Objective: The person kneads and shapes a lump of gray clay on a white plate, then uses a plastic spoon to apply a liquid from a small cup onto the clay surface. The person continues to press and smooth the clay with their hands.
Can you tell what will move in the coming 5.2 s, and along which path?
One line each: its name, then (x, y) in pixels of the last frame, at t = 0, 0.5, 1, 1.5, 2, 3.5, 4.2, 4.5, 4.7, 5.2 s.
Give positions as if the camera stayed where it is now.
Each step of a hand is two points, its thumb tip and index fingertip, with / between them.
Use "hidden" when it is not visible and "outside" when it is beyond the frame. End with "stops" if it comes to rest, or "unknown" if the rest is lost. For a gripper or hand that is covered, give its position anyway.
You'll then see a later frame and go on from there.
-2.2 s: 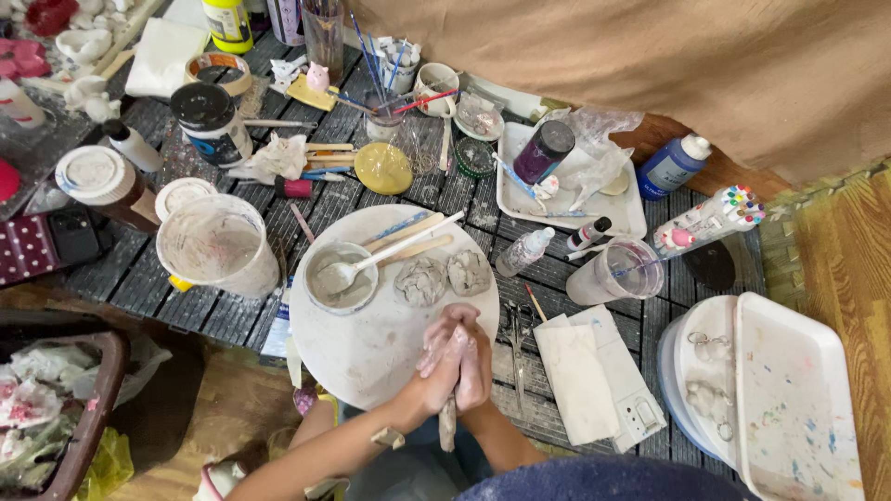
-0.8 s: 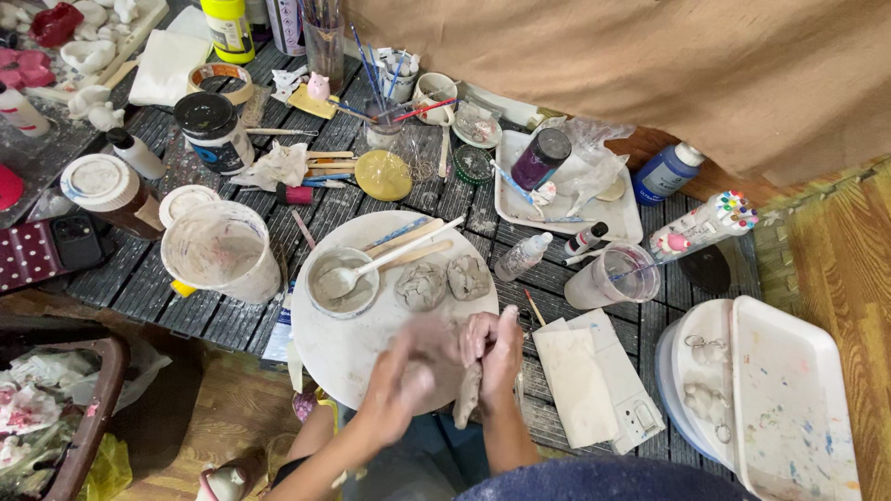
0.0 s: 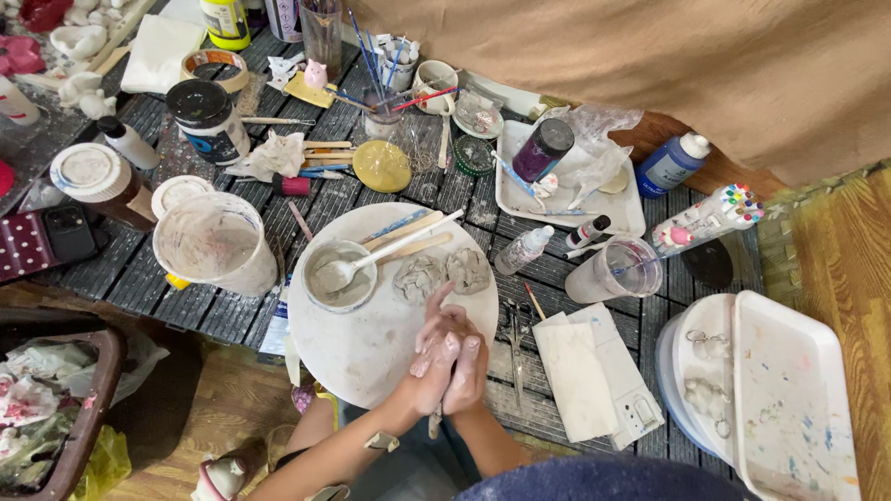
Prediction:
flattened gray clay piece: (436, 415) (432, 394) (435, 392) (466, 361) (429, 395) (425, 396) (443, 355) (444, 395) (423, 398) (437, 399)
left hand: (457, 341)/(468, 316) (391, 303)/(456, 292) (414, 331)/(437, 300) (458, 370)/(453, 353) (422, 305)/(475, 303) (382, 302)/(456, 308) (438, 372)/(433, 352) (414, 341)/(425, 295) (412, 321)/(447, 288) (413, 355)/(464, 326)
right hand: (471, 339)/(428, 361) (498, 328)/(440, 322) (457, 352)/(438, 361) (523, 313)/(491, 337) (463, 345)/(440, 360) (474, 348)/(445, 317) (481, 322)/(462, 307) (505, 326)/(459, 341) (484, 348)/(456, 331) (462, 359)/(414, 365)

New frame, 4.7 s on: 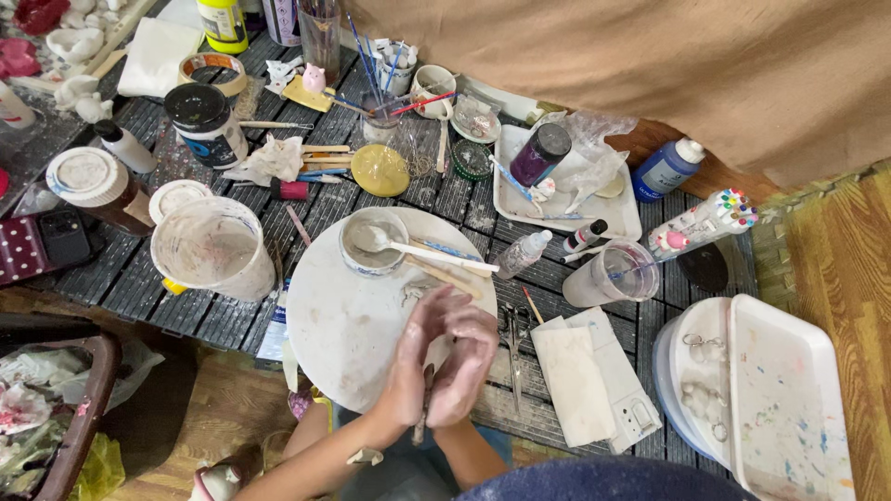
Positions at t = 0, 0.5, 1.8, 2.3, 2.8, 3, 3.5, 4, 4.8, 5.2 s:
flattened gray clay piece: (423, 404) (436, 404) (443, 350) (444, 359) (428, 355) (424, 360) (417, 356) (417, 373) (383, 342) (407, 345)
left hand: (412, 326)/(446, 293) (413, 360)/(463, 330) (429, 354)/(426, 335) (427, 364)/(426, 345) (424, 359)/(423, 341) (419, 365)/(418, 350) (415, 359)/(419, 340) (393, 381)/(409, 353) (357, 319)/(364, 313) (400, 338)/(405, 327)
right hand: (484, 353)/(455, 336) (462, 364)/(413, 370) (464, 342)/(466, 330) (460, 345)/(456, 331) (440, 353)/(440, 341) (440, 354)/(444, 345) (440, 350)/(437, 344) (428, 362)/(426, 350) (391, 356)/(395, 326) (405, 355)/(415, 325)

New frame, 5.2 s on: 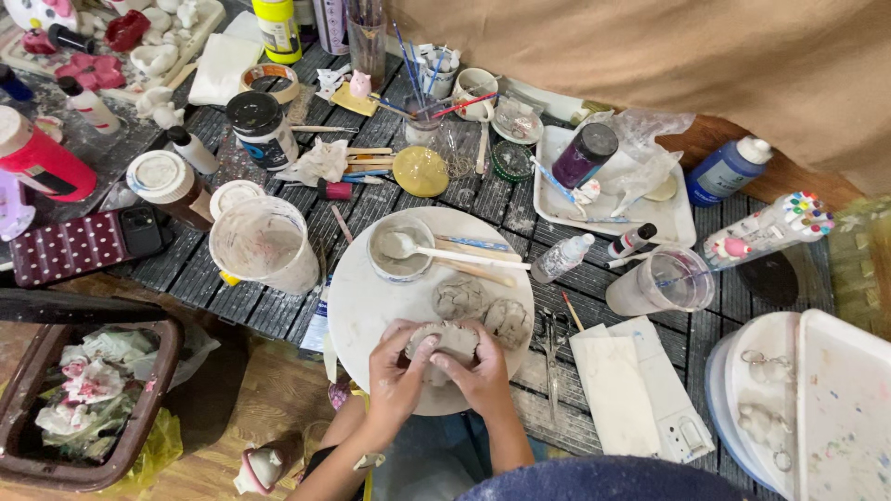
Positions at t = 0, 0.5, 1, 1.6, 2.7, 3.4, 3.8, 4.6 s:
left hand: (433, 340)/(438, 329) (453, 353)/(449, 334) (441, 348)/(435, 340) (438, 348)/(439, 336) (438, 353)/(460, 329) (426, 348)/(439, 340) (452, 366)/(458, 358) (458, 376)/(462, 374)
right hand: (440, 357)/(450, 327) (471, 343)/(471, 323) (481, 337)/(473, 320) (466, 338)/(465, 331) (459, 350)/(457, 355) (458, 354)/(450, 338) (480, 355)/(464, 352) (500, 366)/(464, 339)

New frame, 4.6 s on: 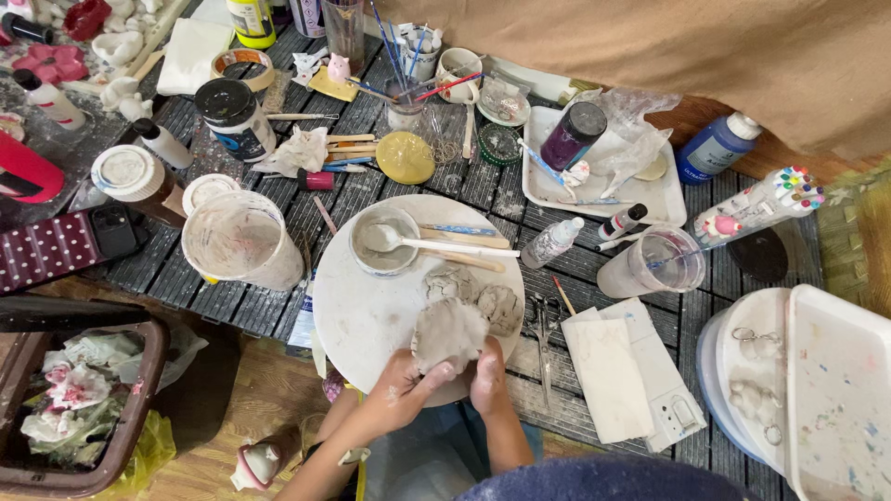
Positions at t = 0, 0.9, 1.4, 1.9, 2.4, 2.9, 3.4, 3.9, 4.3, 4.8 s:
flattened gray clay piece: (450, 337) (423, 334) (434, 339) (445, 351) (448, 354) (435, 342) (423, 354) (419, 350) (438, 344) (486, 416)
left hand: (450, 370)/(454, 368) (411, 342)/(429, 339) (412, 341)/(432, 351) (431, 350)/(443, 343) (437, 348)/(441, 340) (415, 340)/(425, 331) (403, 374)/(385, 337) (399, 371)/(387, 333) (407, 382)/(396, 332) (459, 459)/(469, 396)
right hand: (492, 358)/(456, 331) (431, 364)/(430, 363) (458, 350)/(440, 336) (465, 343)/(446, 330) (470, 339)/(445, 322) (437, 357)/(444, 332) (428, 357)/(433, 317) (411, 389)/(416, 339) (463, 356)/(460, 352) (520, 335)/(492, 371)

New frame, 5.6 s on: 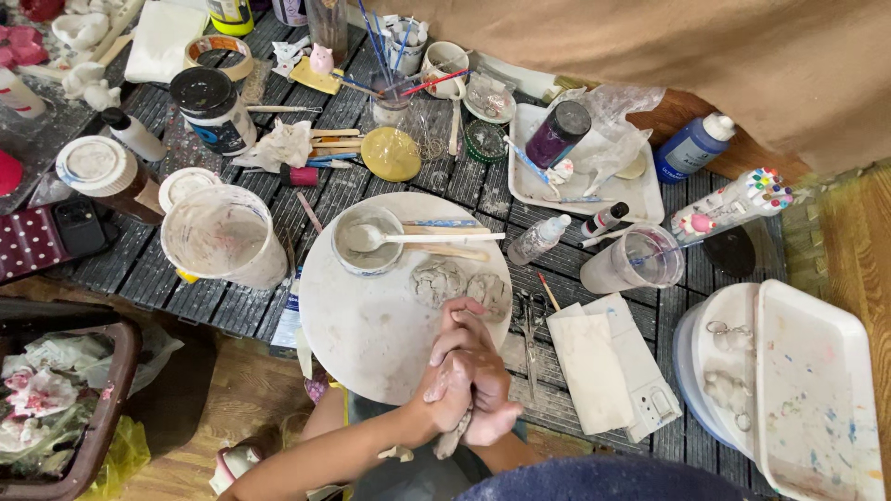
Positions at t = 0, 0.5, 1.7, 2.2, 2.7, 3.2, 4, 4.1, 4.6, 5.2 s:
flattened gray clay piece: (454, 429) (459, 400) (458, 383) (467, 372) (444, 353) (463, 338) (442, 348) (441, 343) (438, 347) (424, 336)
left hand: (487, 360)/(482, 320) (395, 324)/(449, 274) (418, 362)/(458, 275) (446, 335)/(482, 329) (366, 277)/(429, 265) (452, 352)/(451, 332) (438, 367)/(435, 337) (436, 350)/(423, 341) (424, 341)/(431, 327) (414, 362)/(404, 321)
right hand: (526, 408)/(438, 390) (542, 357)/(482, 374) (522, 389)/(439, 353) (519, 364)/(464, 350) (445, 374)/(458, 351) (501, 328)/(484, 331) (474, 347)/(476, 318) (471, 355)/(478, 317) (459, 350)/(459, 340) (444, 358)/(446, 332)

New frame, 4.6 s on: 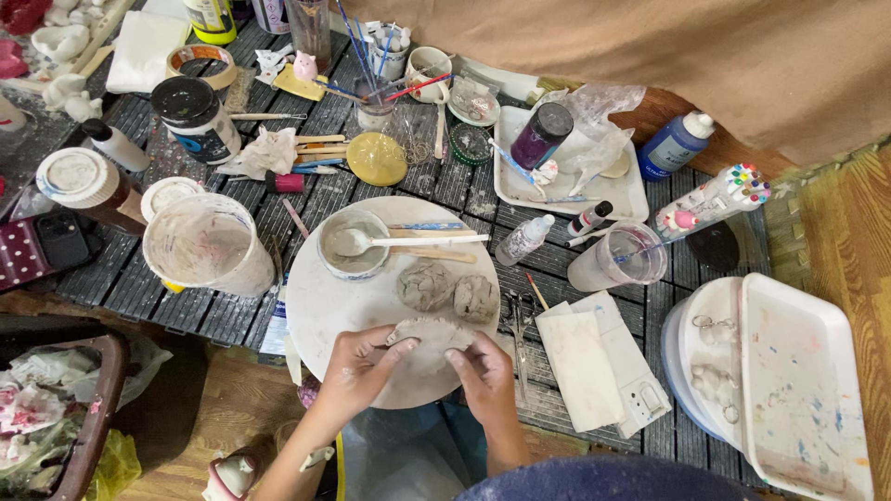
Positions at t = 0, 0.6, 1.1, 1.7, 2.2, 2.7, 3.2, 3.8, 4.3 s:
flattened gray clay piece: (427, 351) (413, 340) (410, 348) (404, 350) (403, 344) (413, 342) (408, 349) (404, 351) (411, 345)
left hand: (412, 345)/(419, 331) (403, 366)/(393, 325) (376, 387)/(376, 355) (391, 387)/(388, 340) (374, 374)/(385, 331) (389, 380)/(394, 333) (385, 399)/(399, 365) (401, 417)/(405, 383) (398, 386)/(387, 328)
right hand: (448, 354)/(448, 343) (434, 362)/(435, 336) (443, 349)/(446, 329) (406, 383)/(417, 335) (413, 387)/(406, 352) (414, 377)/(415, 345) (407, 370)/(407, 341) (425, 356)/(422, 321) (438, 346)/(418, 321)

